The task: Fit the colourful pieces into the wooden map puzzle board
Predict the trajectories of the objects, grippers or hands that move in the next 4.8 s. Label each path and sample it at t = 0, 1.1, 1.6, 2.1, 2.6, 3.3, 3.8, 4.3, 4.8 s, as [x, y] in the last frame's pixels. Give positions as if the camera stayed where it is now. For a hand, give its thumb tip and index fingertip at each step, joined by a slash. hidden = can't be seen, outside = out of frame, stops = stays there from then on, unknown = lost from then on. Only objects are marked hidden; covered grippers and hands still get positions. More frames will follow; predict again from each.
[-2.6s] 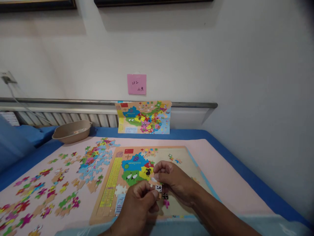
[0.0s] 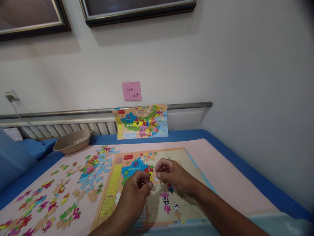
tan and white puzzle piece: [156, 179] [148, 183] [146, 183] [146, 182] [147, 184] [148, 186] [148, 186] [148, 185] [147, 183]
left hand: [151, 183]/[151, 182] [147, 183]/[147, 179] [145, 184]/[143, 182] unknown
right hand: [157, 176]/[158, 172] [148, 179]/[150, 179] [144, 181]/[147, 178] [145, 181]/[146, 175] [146, 179]/[147, 176] stops

